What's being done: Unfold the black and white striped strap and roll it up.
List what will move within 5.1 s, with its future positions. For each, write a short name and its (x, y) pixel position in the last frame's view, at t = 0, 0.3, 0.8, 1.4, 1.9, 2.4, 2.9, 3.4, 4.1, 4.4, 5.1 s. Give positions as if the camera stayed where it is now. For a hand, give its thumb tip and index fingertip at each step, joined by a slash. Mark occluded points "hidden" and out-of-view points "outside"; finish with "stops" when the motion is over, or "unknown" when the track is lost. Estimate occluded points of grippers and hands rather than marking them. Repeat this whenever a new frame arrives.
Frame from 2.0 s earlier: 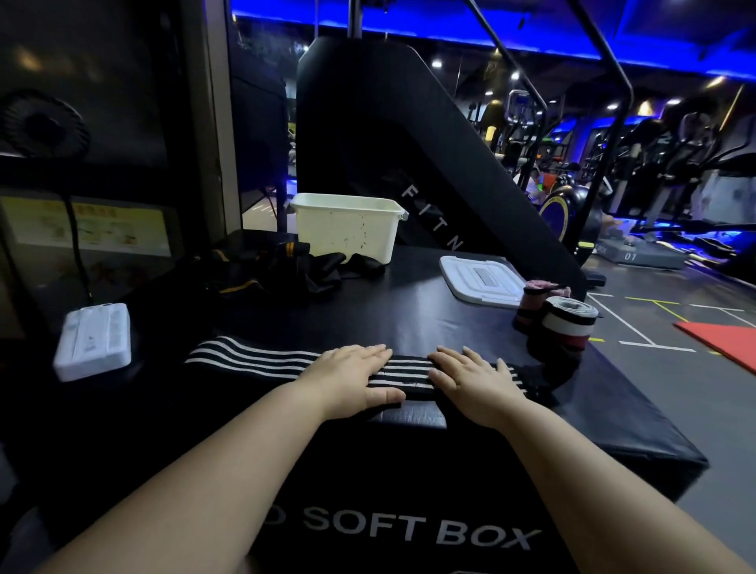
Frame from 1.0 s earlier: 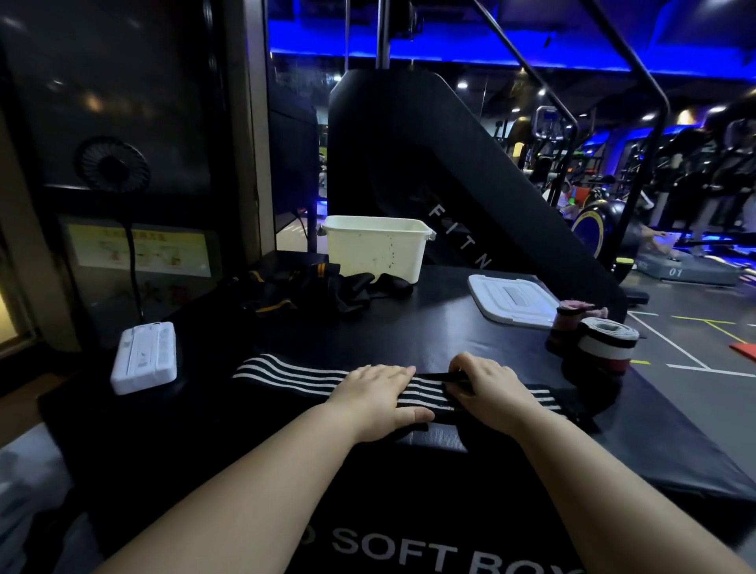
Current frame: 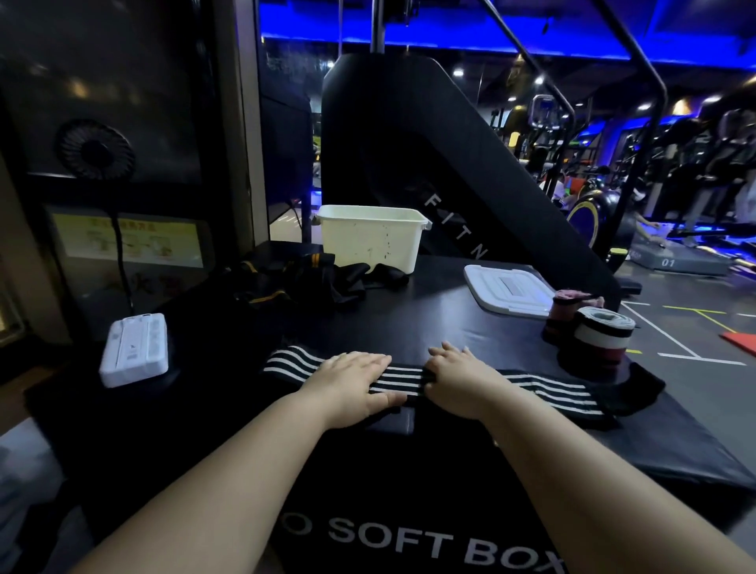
black and white striped strap: (446, 387) (441, 384) (447, 385) (444, 387) (439, 383) (446, 387) (445, 389) (463, 375) (481, 393) (467, 382) (456, 360)
left hand: (403, 392)/(390, 351) (365, 378)/(360, 349) (352, 373)/(342, 345) (347, 375)/(334, 346) (355, 388)/(330, 350) (352, 395)/(346, 338) (353, 386)/(341, 346) (417, 376)/(413, 360) (448, 364)/(438, 351) (454, 360)/(447, 350) (444, 353)/(442, 338)
right hand: (426, 381)/(422, 360) (401, 379)/(395, 356) (386, 383)/(374, 367) (374, 381)/(373, 371) (401, 376)/(398, 367) (402, 380)/(407, 368) (403, 381)/(410, 354) (450, 364)/(478, 364) (471, 383)/(487, 380) (467, 361)/(479, 361) (462, 357)/(476, 364)

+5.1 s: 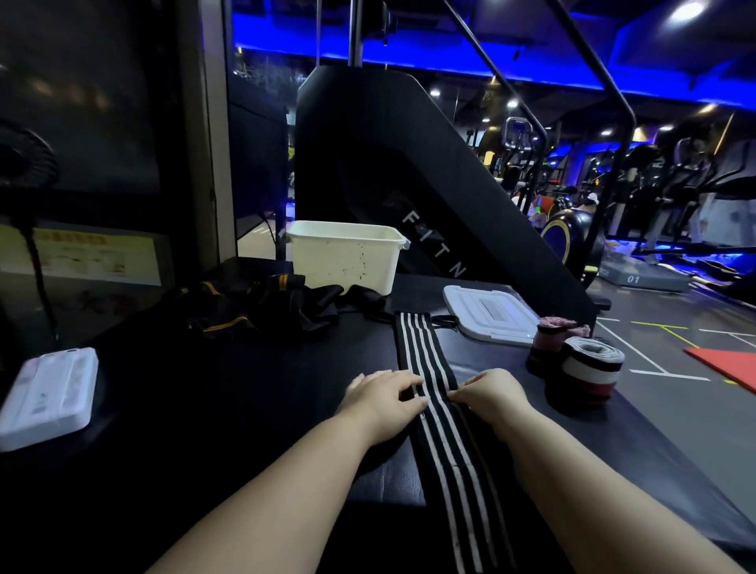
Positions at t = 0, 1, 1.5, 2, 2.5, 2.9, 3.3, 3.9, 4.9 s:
black and white striped strap: (437, 399) (433, 395) (438, 405) (444, 432) (446, 434) (445, 434) (441, 428) (440, 429) (437, 420)
left hand: (425, 392)/(421, 373) (425, 397)/(425, 378) (425, 464)/(442, 455) (428, 554)/(467, 533) (463, 540)/(477, 537) (464, 526)/(454, 531) (451, 510)/(435, 549) (462, 536)/(449, 529) (454, 526)/(452, 504)
right hand: (444, 394)/(459, 403) (440, 386)/(456, 384) (482, 509)/(467, 499) outside/(486, 544) (484, 546)/(484, 544) (476, 534)/(482, 530) (468, 570)/(463, 518) (467, 549)/(463, 516) (466, 534)/(458, 488)

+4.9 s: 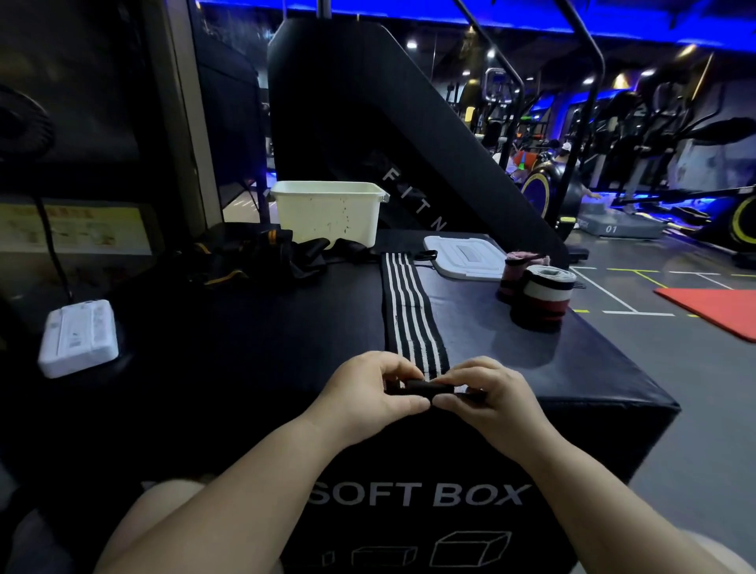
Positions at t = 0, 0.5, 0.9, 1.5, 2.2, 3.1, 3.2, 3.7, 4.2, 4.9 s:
left hand: (427, 399)/(425, 383) (417, 376)/(412, 382) (415, 365)/(410, 359) (420, 396)/(416, 362) (407, 358)/(416, 346) (403, 332)/(390, 336) (403, 332)/(392, 334) (405, 365)/(405, 332) (405, 346)/(407, 337) (406, 329)/(396, 328)
right hand: (435, 400)/(429, 371) (426, 406)/(428, 369) (430, 420)/(425, 373) (424, 385)/(423, 364) (429, 364)/(425, 357) (420, 368)/(420, 338) (421, 366)/(421, 337) (416, 353)/(420, 335) (426, 358)/(420, 335) (425, 332)/(426, 325)

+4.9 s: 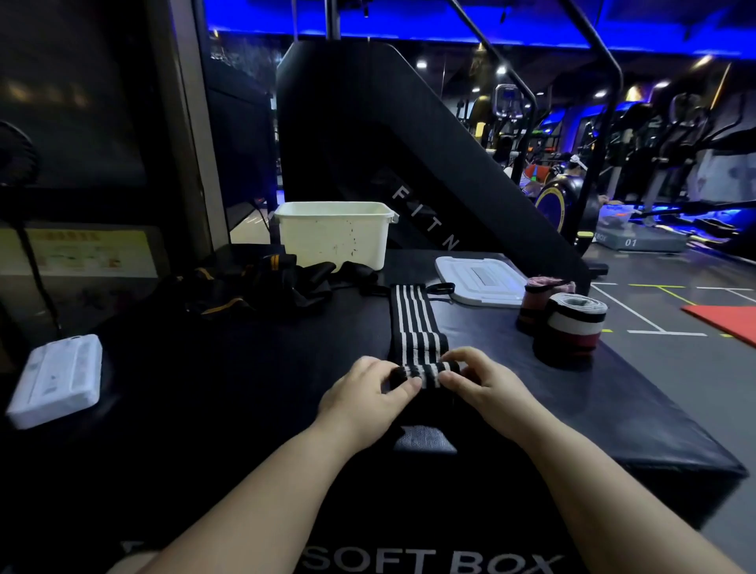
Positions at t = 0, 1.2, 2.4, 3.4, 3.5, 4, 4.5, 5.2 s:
left hand: (416, 372)/(405, 368) (410, 375)/(418, 367) (413, 364)/(405, 368) (429, 387)/(412, 346) (429, 398)/(412, 343) (425, 388)/(409, 342) (426, 381)/(416, 359) (419, 356)/(408, 361)
right hand: (437, 374)/(439, 365) (442, 388)/(439, 375) (443, 367)/(452, 388) (430, 351)/(422, 348) (430, 352)/(423, 350) (433, 342)/(425, 341) (434, 385)/(429, 349) (431, 382)/(430, 349)

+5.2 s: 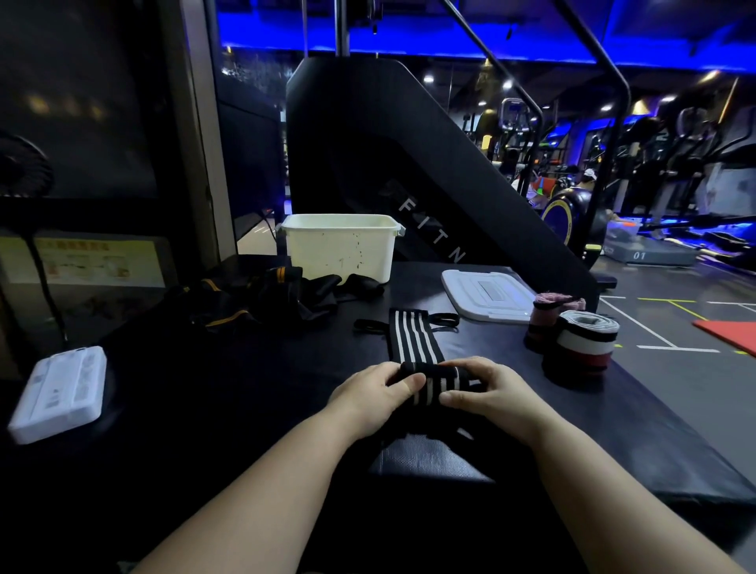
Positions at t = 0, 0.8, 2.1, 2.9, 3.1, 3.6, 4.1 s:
left hand: (425, 374)/(415, 379) (424, 374)/(414, 358) (417, 416)/(413, 358) (422, 380)/(414, 366) (422, 376)/(409, 367) (426, 386)/(417, 364) (422, 386)/(420, 362)
right hand: (438, 402)/(437, 367) (438, 379)/(441, 377) (445, 404)/(437, 364) (440, 407)/(440, 366) (441, 397)/(438, 363) (437, 382)/(437, 367) (437, 384)/(435, 367)

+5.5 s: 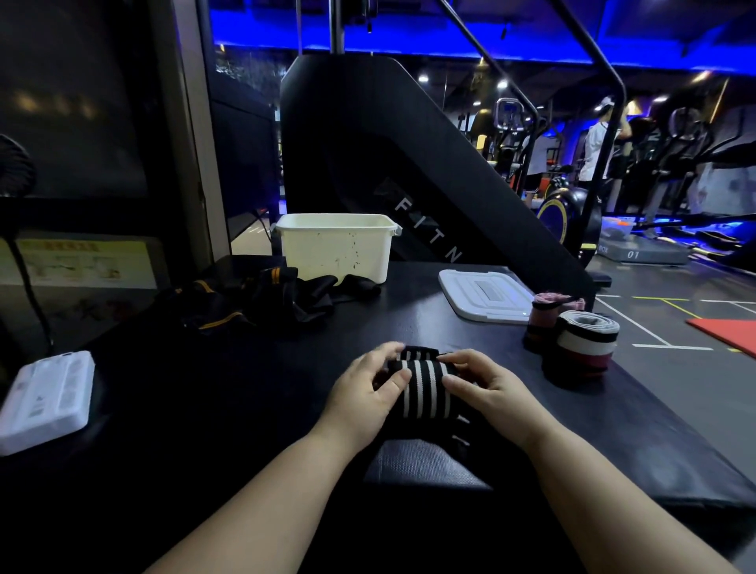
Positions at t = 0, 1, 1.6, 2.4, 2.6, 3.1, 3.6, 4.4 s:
black and white striped strap: (422, 386) (427, 381) (424, 383) (426, 384) (427, 379) (425, 336) (412, 322) (409, 327)
left hand: (407, 371)/(406, 347) (420, 387)/(410, 357) (416, 380)/(404, 370) (410, 379)/(385, 393) (406, 369)/(393, 380) (427, 340)/(404, 320) (419, 328)/(407, 302) (428, 341)/(414, 303)
right hand: (440, 381)/(436, 364) (439, 406)/(437, 357) (443, 374)/(436, 369) (441, 367)/(441, 373) (434, 366)/(443, 381) (420, 364)/(443, 337) (425, 306)/(429, 312) (426, 302)/(428, 289)

